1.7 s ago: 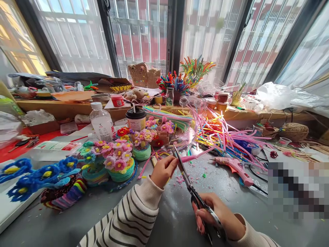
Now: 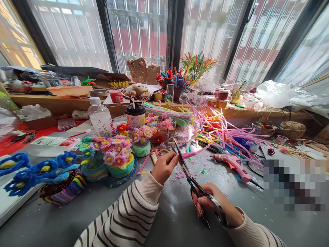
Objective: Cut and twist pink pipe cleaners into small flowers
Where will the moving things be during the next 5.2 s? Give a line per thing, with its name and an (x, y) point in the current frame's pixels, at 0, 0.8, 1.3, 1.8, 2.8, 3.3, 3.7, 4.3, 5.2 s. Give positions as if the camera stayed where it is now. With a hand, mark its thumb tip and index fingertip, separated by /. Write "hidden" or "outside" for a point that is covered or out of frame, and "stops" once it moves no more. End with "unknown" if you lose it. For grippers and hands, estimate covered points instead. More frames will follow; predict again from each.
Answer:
black-handled metal scissors: (191, 181) (183, 176) (185, 177) (185, 177) (184, 181) (184, 182) (185, 183) (185, 182) (187, 180)
pink pipe cleaner bundle with long stem: (189, 154) (186, 154) (186, 154) (186, 154) (180, 146) (178, 143) (177, 144) (180, 150) (185, 154)
left hand: (179, 157)/(177, 165) (174, 154)/(173, 163) (175, 155)/(173, 163) (174, 153)/(173, 162) (169, 150)/(170, 158) (165, 148)/(167, 157) (165, 148)/(167, 157) (170, 151)/(169, 160) (176, 154)/(173, 163)
right hand: (198, 201)/(199, 206) (187, 188)/(185, 198) (189, 195)/(191, 203) (189, 194)/(188, 203) (190, 202)/(189, 207) (192, 206)/(190, 207) (191, 208)/(190, 210) (194, 207)/(193, 208) (190, 204)/(191, 205)

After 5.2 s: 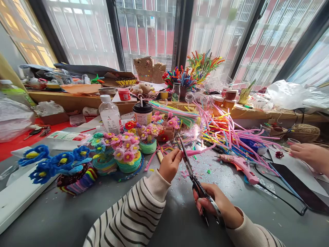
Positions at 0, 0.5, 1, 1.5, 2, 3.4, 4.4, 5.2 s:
pink pipe cleaner bundle with long stem: (192, 153) (191, 150) (190, 151) (189, 150) (187, 144) (191, 144) (192, 148) (193, 148)
left hand: (183, 152)/(180, 161) (183, 152)/(178, 160) (183, 152)/(179, 160) (182, 151)/(178, 160) (178, 147)/(176, 157) (180, 148)/(177, 158) (183, 150)/(177, 159) (185, 151)/(178, 158)

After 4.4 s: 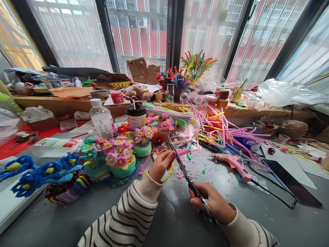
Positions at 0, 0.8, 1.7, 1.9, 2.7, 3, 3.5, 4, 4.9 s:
black-handled metal scissors: (189, 181) (189, 180) (189, 179) (188, 179) (189, 180) (197, 175) (224, 189) (221, 193) (215, 204)
pink pipe cleaner bundle with long stem: (184, 152) (184, 151) (183, 146) (183, 149) (190, 162) (190, 165) stops
small pink pipe cleaner flower head: hidden hidden hidden hidden hidden (170, 151) (177, 157) (180, 160) (188, 178)
left hand: (177, 152)/(172, 162) (179, 153)/(173, 161) (179, 154)/(172, 161) (179, 153)/(172, 162) (180, 155)/(176, 163) (172, 149)/(172, 156) (182, 158)/(181, 160) (186, 165)/(184, 167) (190, 185)/(185, 187)
right hand: (190, 202)/(196, 202) (190, 200)/(195, 201) (187, 201)/(197, 200) (187, 199)/(196, 199) (189, 202)/(195, 199) (195, 191)/(200, 194) (233, 212)/(231, 200) unknown

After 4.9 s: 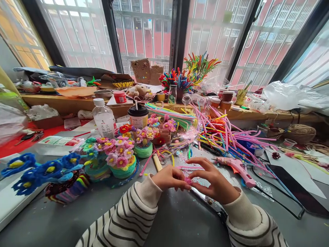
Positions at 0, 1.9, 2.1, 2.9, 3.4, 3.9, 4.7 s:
black-handled metal scissors: (216, 209) (216, 209) (216, 209) (216, 209) (215, 208) (223, 201) (246, 197)
pink pipe cleaner bundle with long stem: (190, 168) (190, 168) (190, 168) (187, 168) (182, 158) (180, 156) (179, 157)
small pink pipe cleaner flower head: (188, 181) (258, 142) (258, 142) (260, 141) hidden hidden hidden
left hand: (191, 189)/(186, 191) (189, 169)/(190, 184) (189, 169)/(190, 184) (179, 169)/(178, 161) (172, 160)/(174, 157) (174, 157)/(176, 156) (176, 156)/(173, 145)
right hand: (193, 184)/(189, 181) (255, 144)/(257, 146) (255, 144)/(256, 145) (258, 143)/(258, 143) (211, 221)/(210, 205) (223, 202)/(220, 197) (186, 165)/(184, 161)

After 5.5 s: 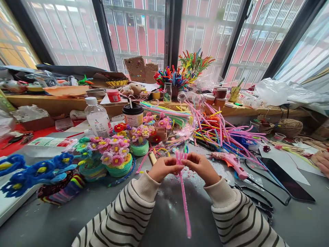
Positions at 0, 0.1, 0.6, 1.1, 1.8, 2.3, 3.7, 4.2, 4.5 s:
left hand: (185, 167)/(184, 166) (184, 167)/(185, 166) (185, 171)/(184, 170) (180, 159)/(179, 158) (181, 160)/(176, 160) (179, 158)/(176, 160) (185, 165)/(187, 168) (187, 168)/(187, 164) (188, 172)/(187, 174)
right hand: (183, 161)/(185, 164) (183, 160)/(187, 164) (182, 160)/(187, 165) (186, 156)/(189, 160) (180, 166)/(180, 165) (179, 165)/(180, 170) (184, 163)/(186, 154) (186, 159)/(183, 160) (183, 163)/(183, 169)

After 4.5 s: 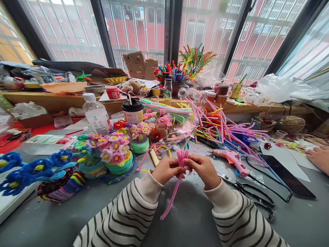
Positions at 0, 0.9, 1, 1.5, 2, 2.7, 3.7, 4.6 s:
pink pipe cleaner bundle with long stem: (181, 170) (186, 173) (186, 173) (184, 173) (184, 171) (184, 172) (175, 159) (182, 170)
left hand: (189, 170)/(188, 171) (190, 167)/(187, 161) (188, 167)/(187, 161) (186, 166)/(188, 165) (186, 162)/(189, 164) (187, 166)/(187, 162) (171, 148)/(169, 149) (183, 158)/(183, 159)
right hand: (184, 161)/(184, 167) (185, 159)/(182, 161) (185, 160)/(182, 159) (185, 158)/(186, 154) (188, 156)/(188, 156) (185, 160)/(186, 161) (183, 161)/(185, 167) (180, 166)/(181, 172)

